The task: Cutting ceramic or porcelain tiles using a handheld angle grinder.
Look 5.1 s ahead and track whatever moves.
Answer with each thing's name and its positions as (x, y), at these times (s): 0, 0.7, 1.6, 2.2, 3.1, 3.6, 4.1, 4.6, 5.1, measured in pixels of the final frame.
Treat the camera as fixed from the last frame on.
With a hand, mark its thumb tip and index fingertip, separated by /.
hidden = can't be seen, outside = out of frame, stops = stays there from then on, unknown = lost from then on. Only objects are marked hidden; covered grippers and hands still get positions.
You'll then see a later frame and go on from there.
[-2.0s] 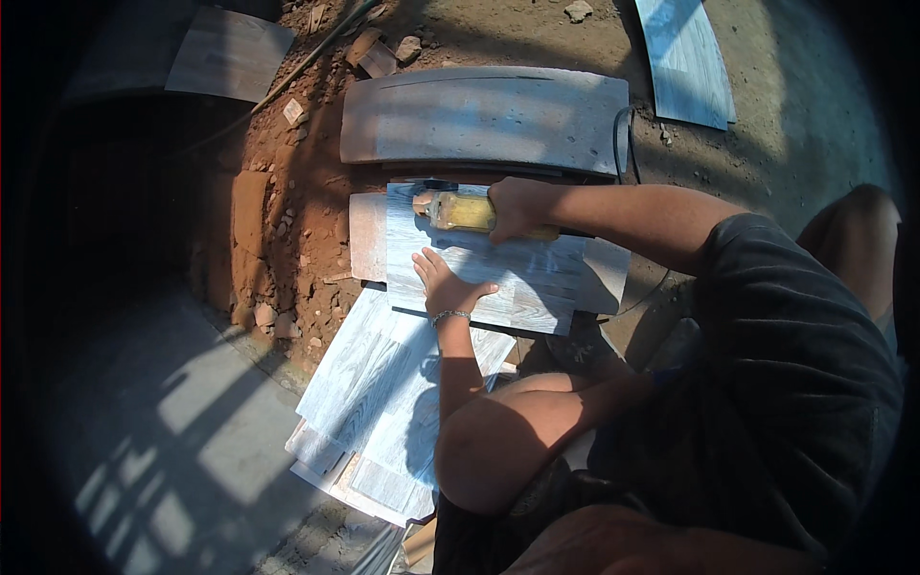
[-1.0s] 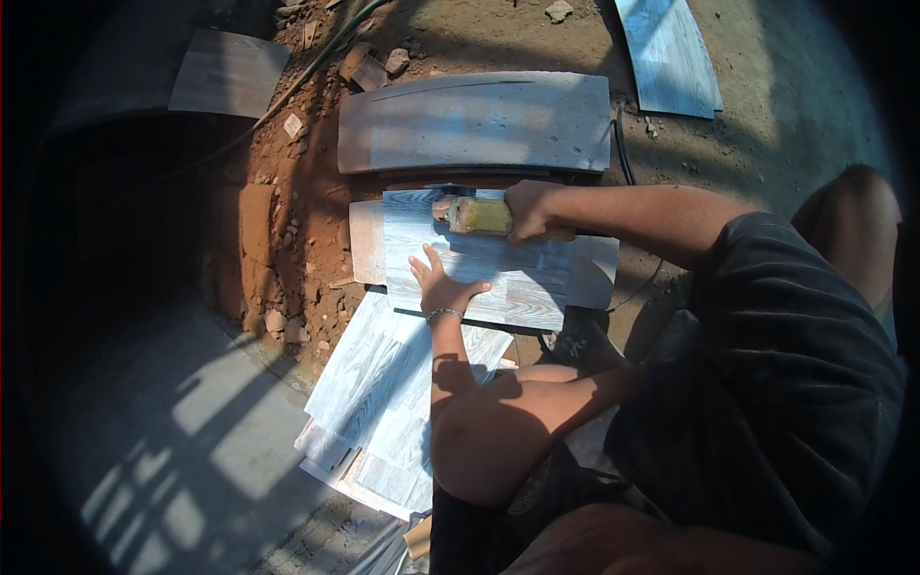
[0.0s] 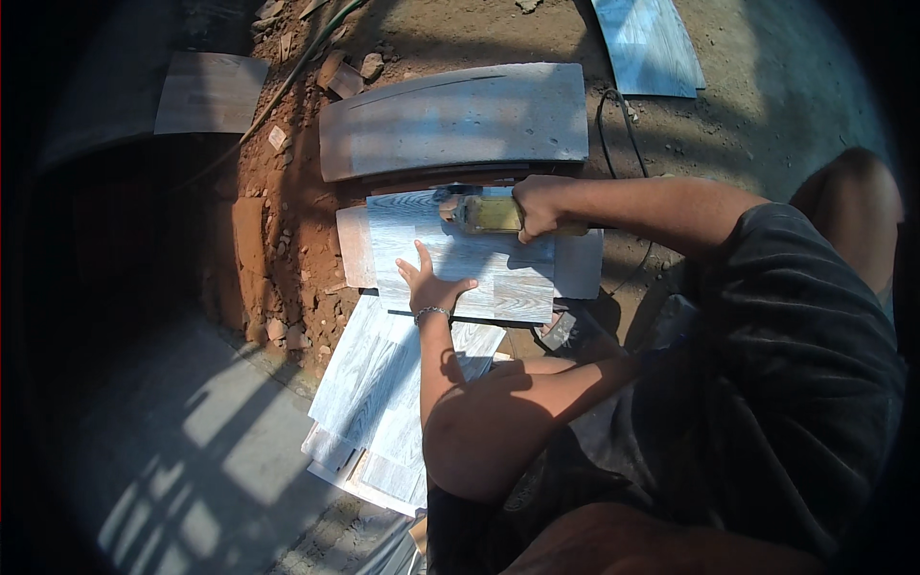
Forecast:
yellow angle grinder: (490, 214) (508, 215) (527, 216) (537, 215) (550, 216) (556, 216) (562, 216) stops
right hand: (525, 241)/(526, 220) (540, 244)/(543, 220) (557, 243)/(558, 220) (565, 246)/(568, 221) (576, 246)/(572, 219) (583, 245)/(582, 221) (590, 244)/(588, 220) (597, 244)/(594, 221) unknown

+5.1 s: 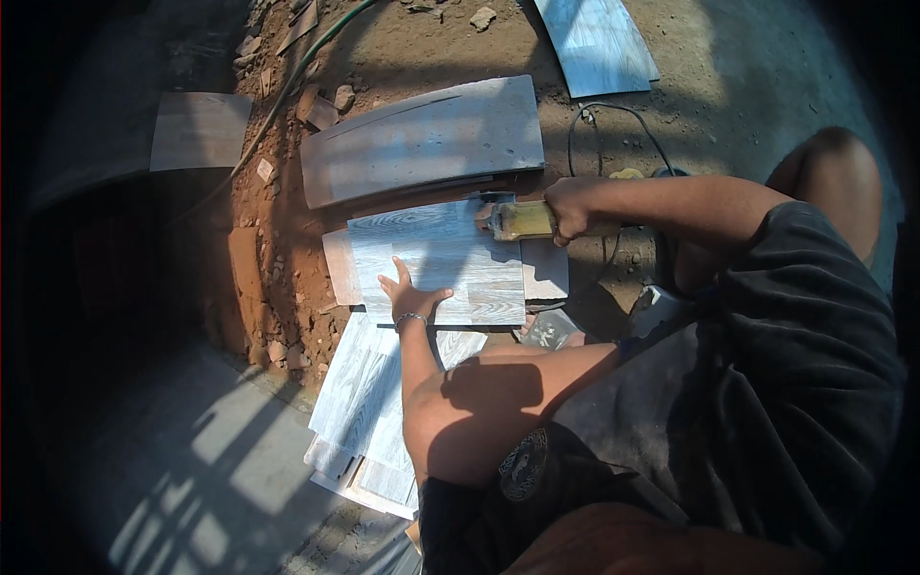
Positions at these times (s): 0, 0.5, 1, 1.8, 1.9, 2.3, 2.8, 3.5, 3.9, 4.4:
yellow angle grinder: (516, 216) (512, 211) (372, 209) (372, 233) (372, 236) (396, 133) (416, 128) (434, 133) stops
grey wood-grain tile: (437, 266) (437, 266) (437, 266) (437, 266) (437, 266) (444, 253) (443, 251) (387, 297) (339, 286) (469, 10)
left hand: (452, 295)/(392, 258) (454, 294)/(395, 262) (468, 245)/(449, 256) (464, 251)/(452, 260) (461, 249)/(451, 259) (473, 300)/(472, 317) (504, 297)/(505, 288) (410, 372)/(401, 359) (392, 373)/(381, 338) (570, 543)/(556, 486)

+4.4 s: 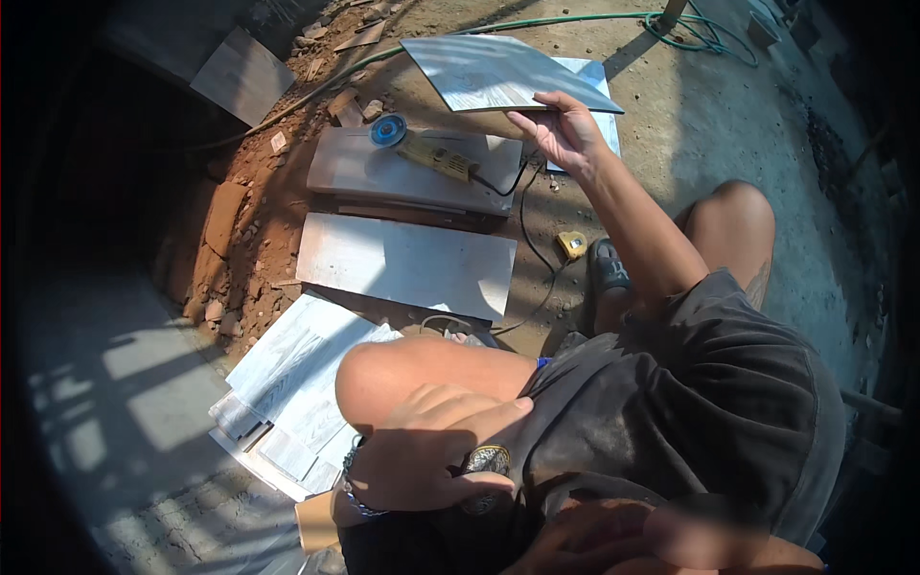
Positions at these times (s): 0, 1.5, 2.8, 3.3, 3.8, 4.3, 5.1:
grey wood-grain tile: (503, 75) (588, 126) (592, 139) stops
large grey wood-grain tile: (302, 374) (302, 374) (302, 374) (302, 374) (302, 374) (301, 365) (274, 354)
narrow wood-grain tile offcut: hidden hidden (370, 496) (322, 442) (324, 398) (324, 385) (324, 385)
left hand: (490, 468)/(483, 391) (330, 433)/(309, 449) (351, 499)/(348, 496) (318, 447)/(318, 448) (307, 422)/(299, 439) (277, 405)/(272, 424) (240, 400)/(241, 403)
right hand: (542, 93)/(522, 97) (613, 153)/(608, 161) (528, 128)/(534, 126) (520, 133)/(522, 132) (524, 122)/(528, 121) (524, 120)/(534, 121) (530, 124)/(529, 128)

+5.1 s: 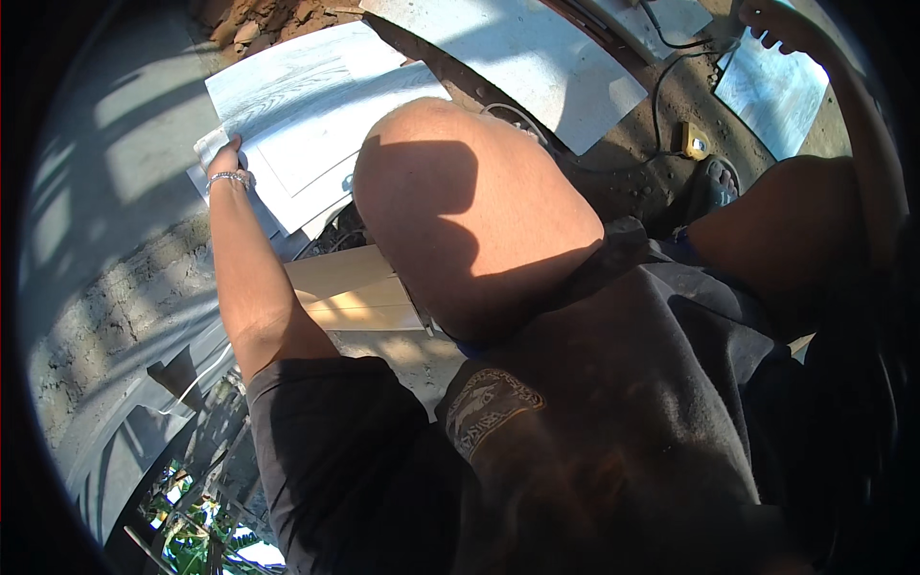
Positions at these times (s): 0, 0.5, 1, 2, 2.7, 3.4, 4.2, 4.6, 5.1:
yellow angle grinder: outside outside outside (835, 60) outside outside outside outside outside
large grey wood-grain tile: (295, 83) (161, 128) (184, 57) (512, 1) outside stops
left hand: (234, 132)/(235, 136) (67, 146)/(69, 153) unknown
right hand: (749, 18)/(739, 18) (770, 27)/(771, 33) outside (836, 105)/(828, 107) (702, 61)/(705, 55) outside outside stops

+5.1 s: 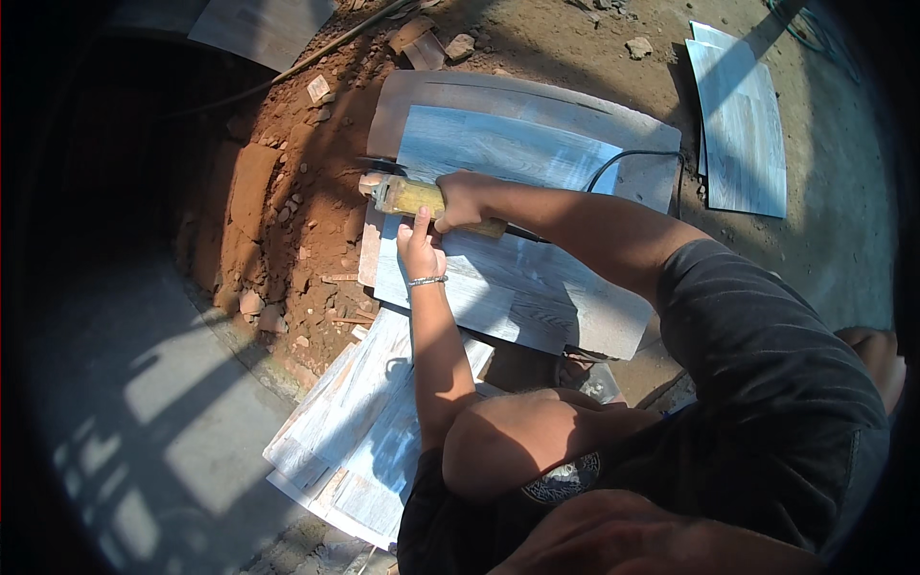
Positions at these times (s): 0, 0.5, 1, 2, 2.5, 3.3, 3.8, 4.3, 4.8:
yellow angle grinder: (414, 198) (413, 198) (423, 199) (445, 204) (460, 208) (486, 213) (498, 216) (510, 220) (527, 225)
left hand: (421, 207)/(418, 209) (418, 214)/(418, 214) (520, 326)/(469, 260) (520, 323)/(457, 263) stops
right hand: (442, 231)/(449, 202) (442, 232)/(451, 206) (447, 230)/(458, 204) (471, 235)/(482, 212) (486, 238)/(498, 216) (512, 243)/(518, 214) (528, 247)/(533, 221) (542, 254)/(544, 227) (558, 261)/(557, 231)

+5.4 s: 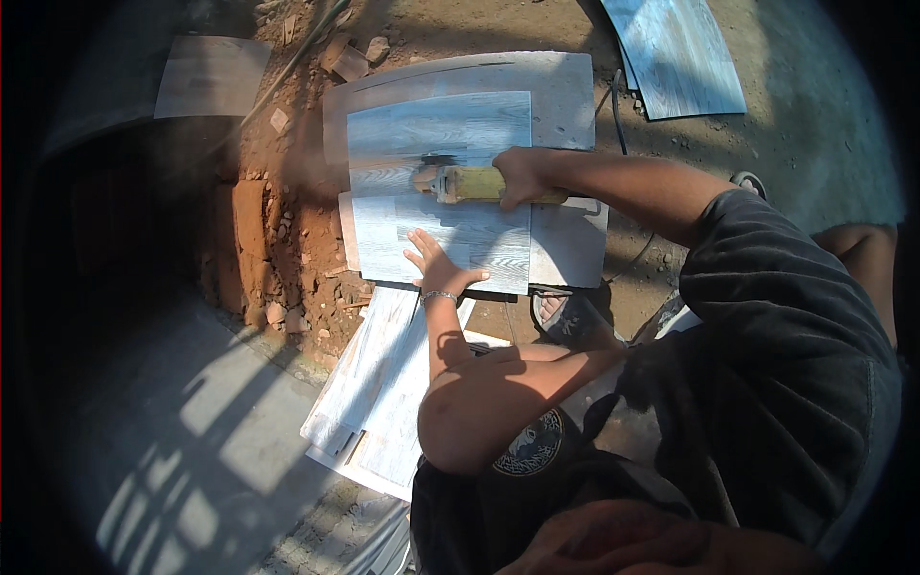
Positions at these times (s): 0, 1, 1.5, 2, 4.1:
yellow angle grinder: (476, 184) (494, 183) (506, 183) (515, 185) (611, 188)
right hand: (509, 208)/(508, 179) (526, 208)/(524, 177) (538, 210)/(535, 177) (552, 208)/(542, 184) (640, 221)/(631, 195)

